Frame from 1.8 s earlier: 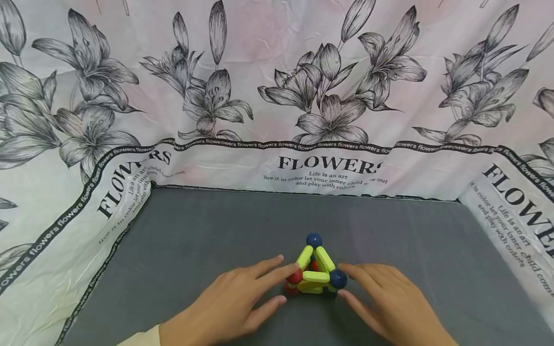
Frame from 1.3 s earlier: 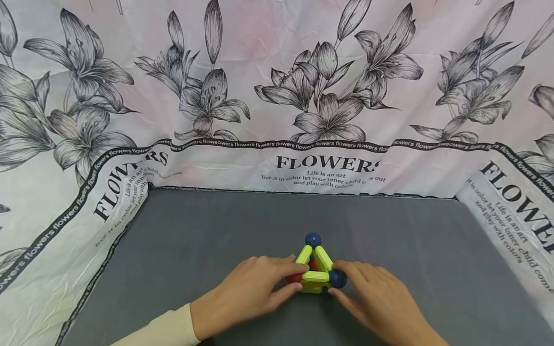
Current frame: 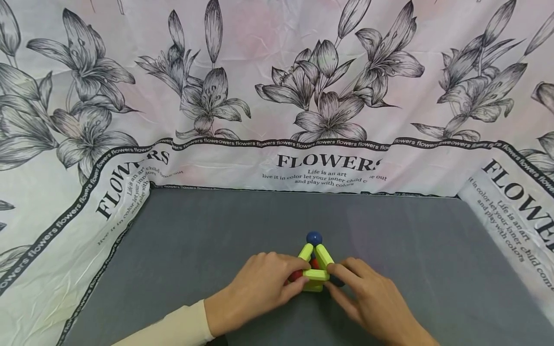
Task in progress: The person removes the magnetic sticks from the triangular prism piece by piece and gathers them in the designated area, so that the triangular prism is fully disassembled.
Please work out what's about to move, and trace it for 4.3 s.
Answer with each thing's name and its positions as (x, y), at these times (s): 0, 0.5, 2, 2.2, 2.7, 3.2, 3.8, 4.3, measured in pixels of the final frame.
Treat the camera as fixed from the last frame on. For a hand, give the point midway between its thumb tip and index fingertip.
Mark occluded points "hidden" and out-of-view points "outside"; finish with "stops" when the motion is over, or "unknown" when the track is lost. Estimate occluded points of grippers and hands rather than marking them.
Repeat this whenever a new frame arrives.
blue magnetic ball: (336, 279) (337, 281) (347, 288) (350, 288) (365, 266) (371, 232) (357, 205) (352, 200)
right hand: (328, 279) (329, 281) (336, 291) (338, 289) (358, 258) (368, 232) (358, 204) (353, 198)

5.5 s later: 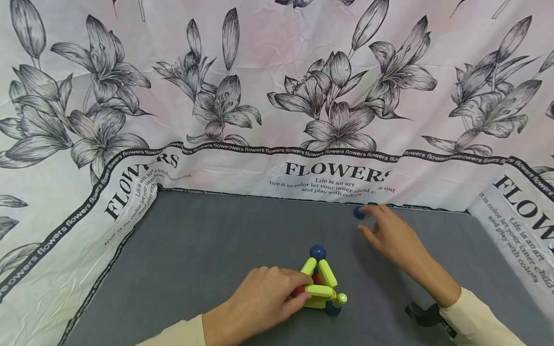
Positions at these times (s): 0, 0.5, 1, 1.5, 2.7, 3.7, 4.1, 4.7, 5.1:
short lime-green magnetic stick: (340, 300) (340, 300) (340, 300) (339, 301) (346, 309) (355, 281) (362, 261) (349, 227) (341, 214)
right hand: (363, 219) (352, 271) (339, 303) (334, 302) (338, 307) (357, 282) (365, 263) (354, 230) (345, 214)

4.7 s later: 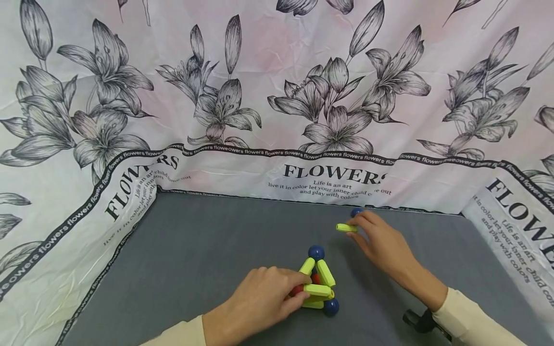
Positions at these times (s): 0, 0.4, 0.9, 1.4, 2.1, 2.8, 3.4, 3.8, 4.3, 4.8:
short lime-green magnetic stick: (347, 228) (338, 215) (336, 207) stops
short lime-green magnetic stick: (325, 273) (325, 273) (325, 273) (325, 273) (325, 273) (325, 270) (326, 270) (329, 267) (335, 265) (338, 259)
right hand: (352, 230) (343, 216) (341, 208) (340, 209) (331, 223) (324, 267) (325, 269) (327, 266) (328, 262) (331, 258)

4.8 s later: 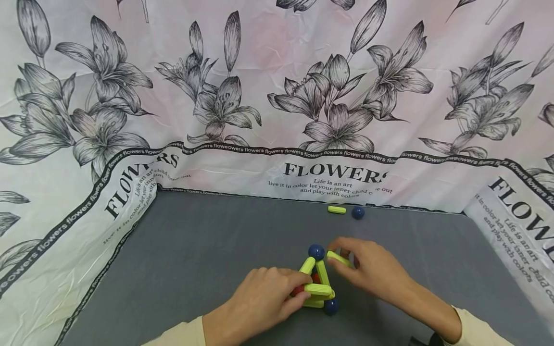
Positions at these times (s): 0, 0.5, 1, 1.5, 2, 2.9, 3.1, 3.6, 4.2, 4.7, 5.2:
short lime-green magnetic stick: (338, 259) (343, 243) (339, 224) (337, 217) stops
left hand: (315, 291) (315, 290) (314, 289) (315, 289) (314, 289) (304, 290) stops
right hand: (331, 257) (345, 243) (341, 224) (340, 218) (339, 218) (333, 246) (325, 271) (312, 292) (308, 293) (308, 294) (318, 282)

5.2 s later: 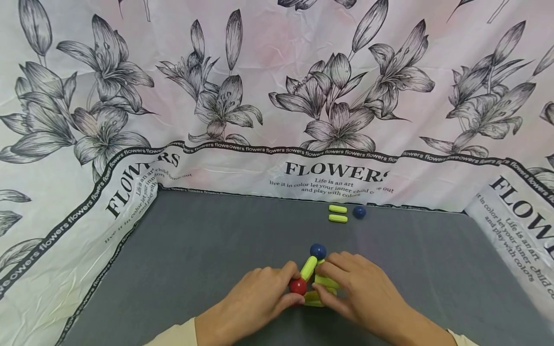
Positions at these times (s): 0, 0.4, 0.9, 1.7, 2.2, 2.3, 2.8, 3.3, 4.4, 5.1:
short lime-green magnetic stick: (327, 282) (349, 253) (351, 232) (341, 228) stops
long yellow magnetic stick: (317, 296) (317, 296) (317, 296) (317, 296) (317, 296) (317, 296) (317, 296) (317, 296) (310, 312) (308, 311)
right hand: (319, 281) (341, 255) (352, 233) (344, 230) (342, 228) (341, 227) (342, 229) (333, 269) (309, 314) (310, 311)

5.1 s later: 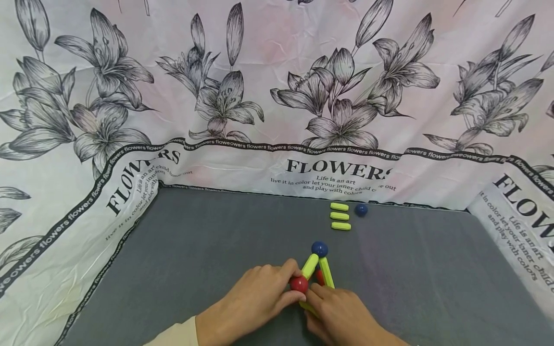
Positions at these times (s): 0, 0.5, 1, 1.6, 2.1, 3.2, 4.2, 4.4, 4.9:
long yellow magnetic stick: (310, 309) (320, 309) (350, 295) (380, 259) (387, 237) (384, 212) (390, 212) stops
right hand: (311, 310) (316, 310) (338, 288) (377, 259) (386, 238) (387, 212) (355, 228) (338, 239) (325, 257)

